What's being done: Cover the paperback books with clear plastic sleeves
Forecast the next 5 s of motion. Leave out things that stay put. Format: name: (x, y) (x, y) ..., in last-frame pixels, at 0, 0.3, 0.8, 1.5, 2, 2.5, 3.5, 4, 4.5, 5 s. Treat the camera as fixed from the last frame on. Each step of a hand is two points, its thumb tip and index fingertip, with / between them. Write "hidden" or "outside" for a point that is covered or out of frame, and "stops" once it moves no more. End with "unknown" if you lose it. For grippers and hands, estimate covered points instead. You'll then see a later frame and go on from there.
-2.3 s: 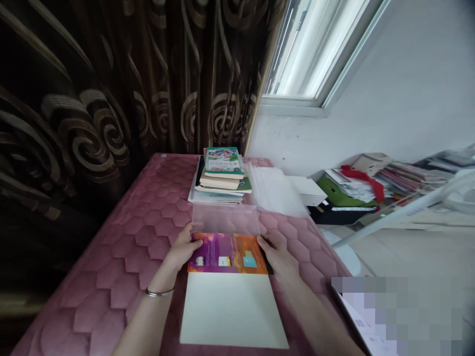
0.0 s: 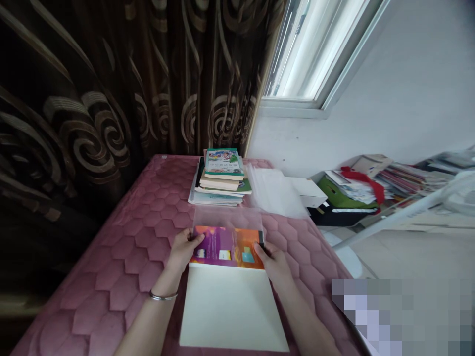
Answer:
left hand: (206, 234)/(200, 235) (209, 241)/(203, 238) (208, 240)/(207, 235) (208, 238)/(201, 242) (203, 240)/(198, 244) (203, 244)/(199, 245) (207, 245)/(200, 243) (206, 240)/(203, 241) stops

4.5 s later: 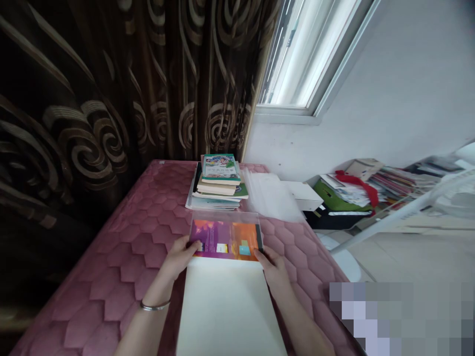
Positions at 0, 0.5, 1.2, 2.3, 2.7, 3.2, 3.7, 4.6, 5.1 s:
orange and purple paperback book: (227, 278) (227, 277) (228, 276) (228, 274) (227, 271) (222, 259) stops
clear plastic book sleeve: (225, 230) (225, 231) (226, 229) (228, 227) (227, 227) (221, 218) stops
left hand: (204, 242)/(200, 247) (204, 245)/(200, 248) (205, 249)/(199, 249) (203, 246)/(196, 248) (201, 244)/(196, 247) (195, 233)/(192, 239) (196, 237)/(195, 236) (197, 240)/(197, 238) (197, 240)/(194, 243)
right hand: (253, 250)/(254, 255) (256, 249)/(253, 252) (256, 248)/(263, 261) (257, 248)/(260, 260) (255, 246)/(257, 257) (247, 237)/(248, 241) (248, 240)/(247, 245) (249, 242)/(245, 240) (249, 240)/(250, 249)

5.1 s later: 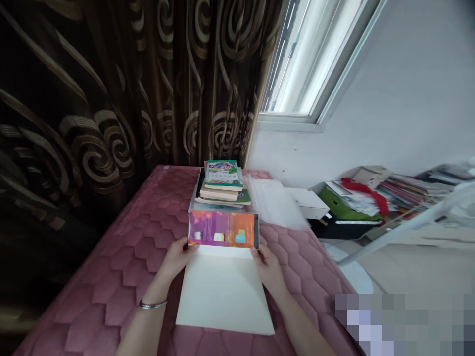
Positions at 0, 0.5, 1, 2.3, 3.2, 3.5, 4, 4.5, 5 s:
left hand: (199, 245)/(195, 248) (197, 245)/(193, 250) (197, 244)/(193, 250) (197, 243)/(198, 243) (197, 241)/(194, 235) (196, 243)/(187, 234) (197, 244)/(197, 237) (197, 244)/(197, 240) (203, 249)/(211, 240)
right hand: (251, 247)/(252, 256) (251, 248)/(253, 257) (251, 249)/(253, 259) (231, 215)/(229, 208) (225, 213)/(224, 216) (223, 218)/(222, 221) (221, 221)/(221, 221) (214, 253)/(213, 240) (218, 266)/(219, 249)

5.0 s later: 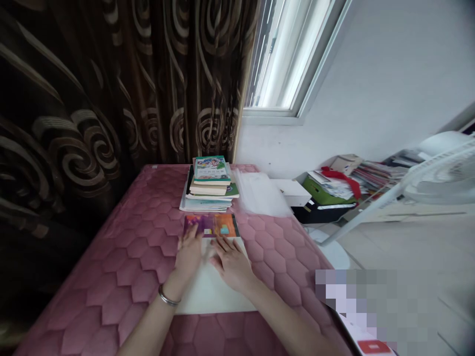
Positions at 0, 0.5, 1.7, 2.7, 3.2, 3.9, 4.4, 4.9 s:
orange and purple paperback book: (213, 259) (214, 259) (215, 258) (219, 277) stops
clear plastic book sleeve: (210, 224) (211, 225) (211, 225) (213, 238) stops
left hand: (196, 243)/(203, 235) (207, 236)/(209, 236) (202, 233)/(203, 224) (203, 249)/(205, 234) (208, 246)/(206, 233) (192, 243)/(190, 232) (192, 242)/(193, 231) (188, 243)/(190, 233)
right hand: (211, 258)/(211, 242) (211, 258)/(211, 243) (250, 274)/(254, 285) (239, 251)/(228, 240) (219, 243)/(214, 231) (240, 238)/(238, 233) (204, 240)/(208, 229) (222, 236)/(228, 227)

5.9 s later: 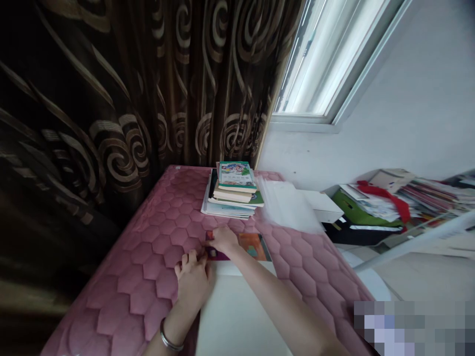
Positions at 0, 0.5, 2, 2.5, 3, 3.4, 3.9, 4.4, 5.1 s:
left hand: (206, 265)/(206, 257) (205, 264)/(205, 257) (282, 278)/(268, 257) (283, 278)/(269, 259) (284, 277)/(268, 258) (283, 279)/(268, 259) (281, 276)/(261, 253) outside/(254, 317) outside/(269, 337)
right hand: (203, 242)/(213, 237) (202, 235)/(211, 235) (257, 241)/(262, 242) (257, 233)/(264, 236) (262, 252)/(270, 252) (254, 229)/(264, 233) (261, 249)/(255, 243) (258, 249)/(254, 243) (233, 239)/(239, 234)

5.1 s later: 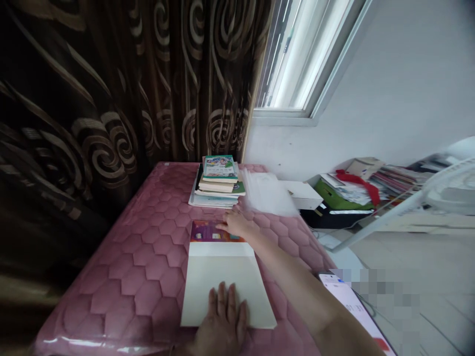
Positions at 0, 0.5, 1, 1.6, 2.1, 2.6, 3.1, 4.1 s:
orange and purple paperback book: (223, 266) (224, 262) (223, 246) (223, 244) (223, 245) (225, 263) stops
clear plastic book sleeve: (218, 231) (225, 229) (221, 214) (221, 212) (221, 212) (224, 259) stops
left hand: (240, 322)/(244, 302) (227, 315)/(236, 297) (230, 290)/(236, 273) (192, 221)/(188, 215) (197, 219)/(195, 216) (189, 256)/(193, 260) (218, 293)/(232, 275) (205, 289)/(212, 276)
right hand: (217, 226)/(223, 222) (221, 220)/(228, 222) (220, 203)/(221, 205) (244, 202)/(244, 199) (247, 209)/(245, 212) (266, 269)/(252, 266) (263, 301)/(245, 285) (219, 288)/(216, 272)

